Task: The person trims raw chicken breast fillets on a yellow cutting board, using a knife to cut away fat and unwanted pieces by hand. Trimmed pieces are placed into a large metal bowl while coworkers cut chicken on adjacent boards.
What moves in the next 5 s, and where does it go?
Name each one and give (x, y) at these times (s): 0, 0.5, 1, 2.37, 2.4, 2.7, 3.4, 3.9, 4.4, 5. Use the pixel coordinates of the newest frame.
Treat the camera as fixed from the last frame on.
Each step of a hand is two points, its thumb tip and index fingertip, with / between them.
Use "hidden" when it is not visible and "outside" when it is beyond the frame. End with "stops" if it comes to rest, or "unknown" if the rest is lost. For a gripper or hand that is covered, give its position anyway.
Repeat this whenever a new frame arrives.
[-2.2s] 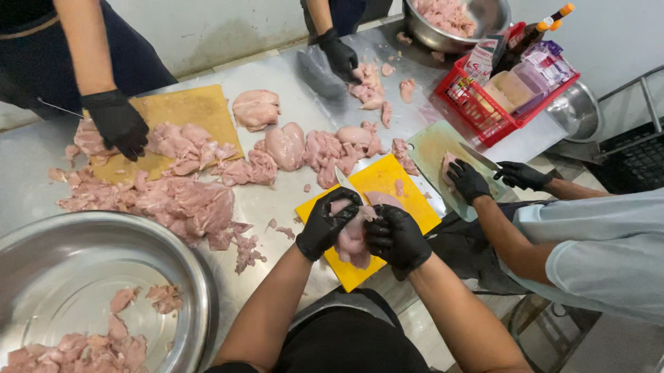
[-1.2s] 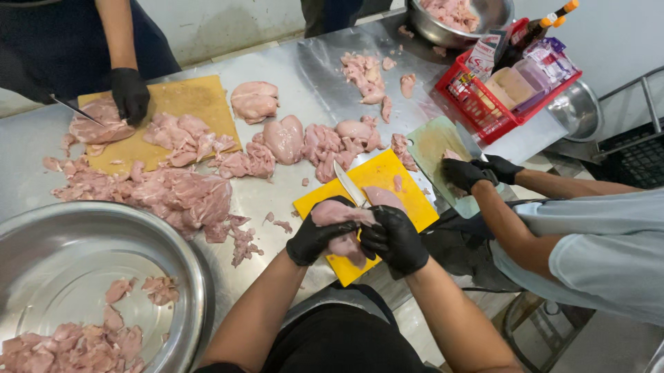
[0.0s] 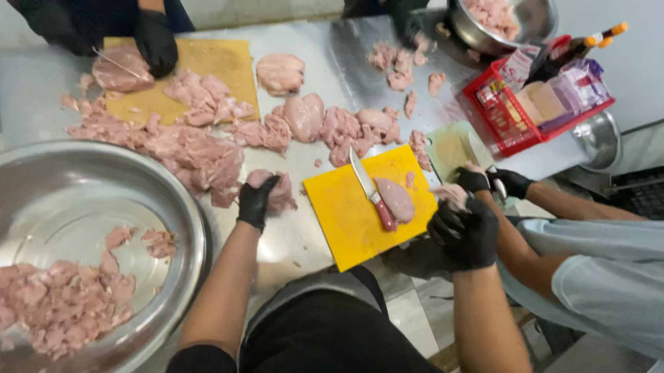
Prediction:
red-handled knife: (371, 192) (371, 192) (371, 192) (370, 200) (370, 200) (382, 233) (370, 233) (368, 226) (390, 226) (378, 250)
raw chicken breast fillet: (272, 192) (283, 218) (339, 237) (354, 207) (353, 206) (349, 214) (344, 230) (340, 213) (365, 203) (370, 207)
left hand: (286, 179)/(284, 182) (271, 203)/(275, 197) (332, 213)/(338, 214) (338, 229)/(345, 214) (337, 231)/(344, 214) (340, 219)/(343, 213) (336, 230)/(342, 212) (336, 201)/(338, 198) (362, 201)/(356, 198) (363, 214)/(363, 208)
right hand: (466, 196)/(446, 211) (336, 217)/(341, 220) (350, 259)/(353, 230) (377, 232)/(385, 226) (376, 234)/(384, 228) (376, 265)/(374, 253) (364, 260)/(368, 255) (365, 253)/(368, 247) (379, 256)/(389, 246) (380, 269)/(384, 266)

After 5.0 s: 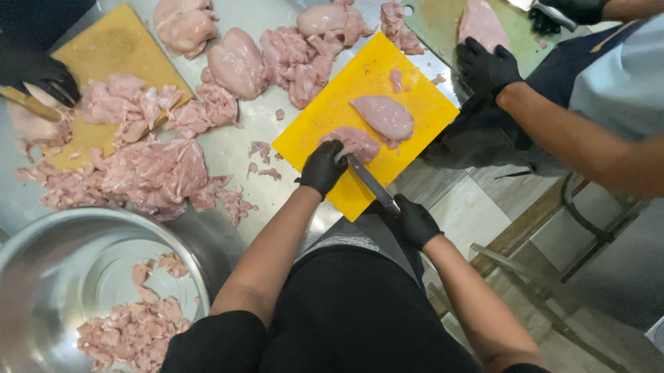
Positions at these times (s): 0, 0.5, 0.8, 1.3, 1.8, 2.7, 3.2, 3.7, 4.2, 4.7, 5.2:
red-handled knife: (378, 191) (365, 199) (376, 211) (361, 185) (340, 142) (344, 170) (332, 169) (318, 167) (357, 200) (415, 211) (400, 192)
raw chicken breast fillet: (352, 144) (351, 151) (352, 149) (349, 149) (350, 144) (343, 151) (338, 157) (335, 157) (335, 157) (348, 155) (350, 160)
small chicken trimming: hidden hidden hidden hidden hidden (319, 153) (315, 162) (301, 166) hidden hidden hidden
left hand: (345, 158)/(343, 151) (348, 151)/(339, 135) (344, 155)/(330, 138) (342, 155)/(336, 145) (342, 158)/(339, 150) (326, 157)/(322, 153) (324, 163)/(318, 174) (311, 163)/(304, 170) (264, 107)/(263, 116) (345, 150)/(350, 142) (344, 173)/(338, 168)
right hand: (386, 212)/(392, 204) (372, 219)/(376, 208) (391, 232)/(389, 210) (370, 216)/(376, 205) (342, 169)/(350, 163) (357, 199)/(363, 195) (345, 198)/(352, 189) (337, 187)/(337, 182) (369, 214)/(374, 209) (414, 232)/(411, 228) (402, 218)/(399, 215)

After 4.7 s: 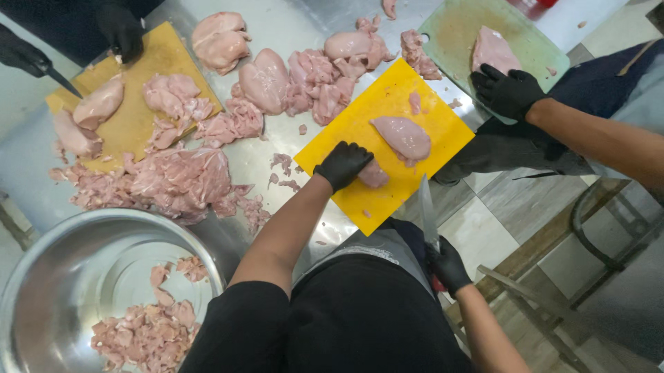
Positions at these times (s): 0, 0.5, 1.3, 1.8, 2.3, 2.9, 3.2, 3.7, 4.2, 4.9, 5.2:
red-handled knife: (430, 228) (416, 208) (403, 189) (429, 203) (388, 188) (356, 152) (370, 176) (345, 161) (397, 221) (393, 182) (391, 185)
raw chicken breast fillet: (367, 171) (368, 176) (367, 163) (384, 164) (380, 161) (381, 157) (383, 161) (378, 162) (378, 164) (375, 166) (385, 160)
left hand: (365, 166)/(369, 159) (362, 188)/(356, 182) (372, 172)/(365, 150) (361, 158)/(360, 163) (362, 175)/(351, 162) (358, 170)/(353, 158) (355, 173)/(352, 163) (358, 183)/(348, 170) (354, 190)/(352, 175) (353, 179)/(347, 176) (359, 158)/(355, 160)
right hand: (427, 248)/(424, 244) (417, 234)/(413, 231) (400, 210)/(401, 217) (425, 227)/(422, 228) (395, 208)/(402, 208) (371, 177)/(379, 175) (380, 196)/(389, 196) (361, 187)/(368, 186) (413, 245)/(415, 234) (404, 206)/(406, 204) (405, 208)/(408, 205)

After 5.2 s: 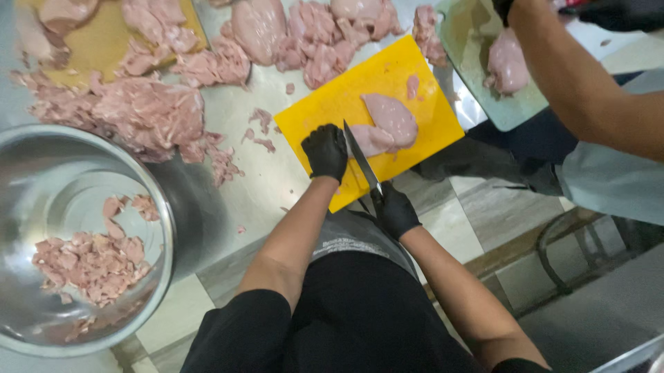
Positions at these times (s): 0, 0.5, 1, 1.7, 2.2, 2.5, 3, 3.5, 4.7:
red-handled knife: (365, 167) (362, 159) (351, 155) (386, 187) (376, 182) (370, 171) (364, 167) (361, 160) (371, 218)
raw chicken breast fillet: (366, 140) (368, 139) (368, 142) (364, 142) (364, 141) (364, 141) (361, 136) (357, 130) (335, 142)
chicken fillet tip: hidden hidden hidden (334, 136) (323, 125) (256, 86) stops
left hand: (340, 132)/(335, 132) (338, 128)/(334, 131) (340, 133)/(333, 134) (342, 149)/(338, 129) (331, 125)/(320, 110) (331, 109)/(328, 106) (338, 122)/(338, 121) (348, 127)/(341, 127) (326, 126)/(329, 121)
right hand: (374, 193)/(378, 190) (368, 186)/(375, 185) (355, 190)/(362, 184) (392, 214)/(394, 214) (382, 207)/(386, 206) (374, 204)/(373, 199) (369, 196)/(371, 192) (361, 186)/(368, 189) (382, 246)/(381, 241)

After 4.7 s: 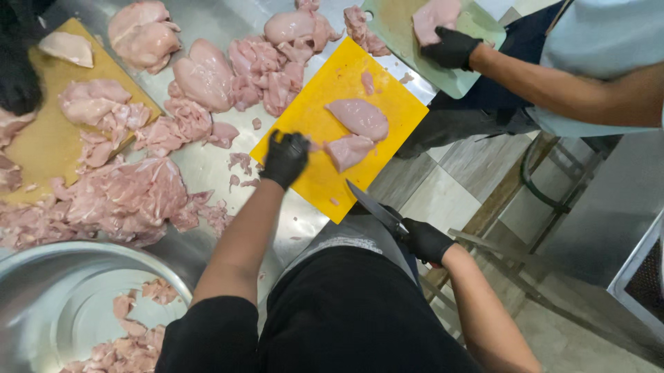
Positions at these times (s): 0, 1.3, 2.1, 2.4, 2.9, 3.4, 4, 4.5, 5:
red-handled knife: (381, 213) (367, 168) (382, 169) (368, 172) (374, 169) (358, 189) (345, 180) (332, 172) (365, 225)
raw chicken breast fillet: (349, 152) (349, 152) (349, 152) (325, 160) (351, 171) (357, 160) (355, 158) (346, 154) (340, 163)
small chicken slice: (309, 146) (259, 145) stops
left hand: (306, 146)/(306, 140) (299, 143)/(280, 127) (342, 183)/(342, 182) (321, 160)/(298, 151) (333, 154)/(322, 137) (331, 164)/(326, 167) (330, 168)/(324, 169) (326, 166)/(321, 166) (312, 143)/(308, 144)
right hand: (401, 236)/(398, 231) (377, 192)/(372, 201) (388, 197)/(385, 202) (374, 198)/(374, 197) (380, 195)/(384, 197) (366, 207)/(365, 188) (353, 202)/(354, 201) (339, 198)/(340, 191) (376, 243)/(375, 211)

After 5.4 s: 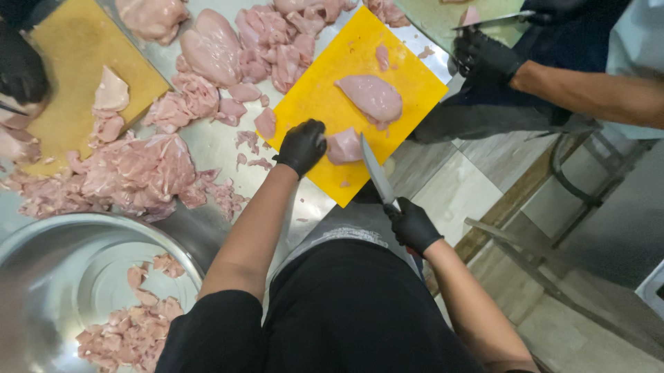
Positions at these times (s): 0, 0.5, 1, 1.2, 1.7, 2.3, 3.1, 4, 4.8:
red-handled knife: (381, 181) (344, 172) (337, 155) (367, 164) (364, 167) (345, 139) (344, 156) (387, 181) (333, 148)
raw chicken breast fillet: (343, 146) (349, 144) (347, 145) (347, 145) (352, 143) (355, 137) (357, 144) (344, 144) (349, 140)
left hand: (321, 137)/(319, 130) (332, 147)/(324, 138) (292, 117)/(284, 106) (292, 121)/(287, 119) (338, 133)/(332, 136) (338, 136)/(331, 136) (335, 136)/(328, 140) (322, 137)/(324, 125) (333, 147)/(327, 140)
right hand: (386, 209)/(386, 210) (353, 201)/(361, 175) (349, 183)/(353, 177) (375, 189)/(375, 197) (376, 195)/(377, 178) (351, 165)/(355, 166) (349, 184)/(355, 186) (395, 209)/(399, 206) (336, 180)/(344, 173)

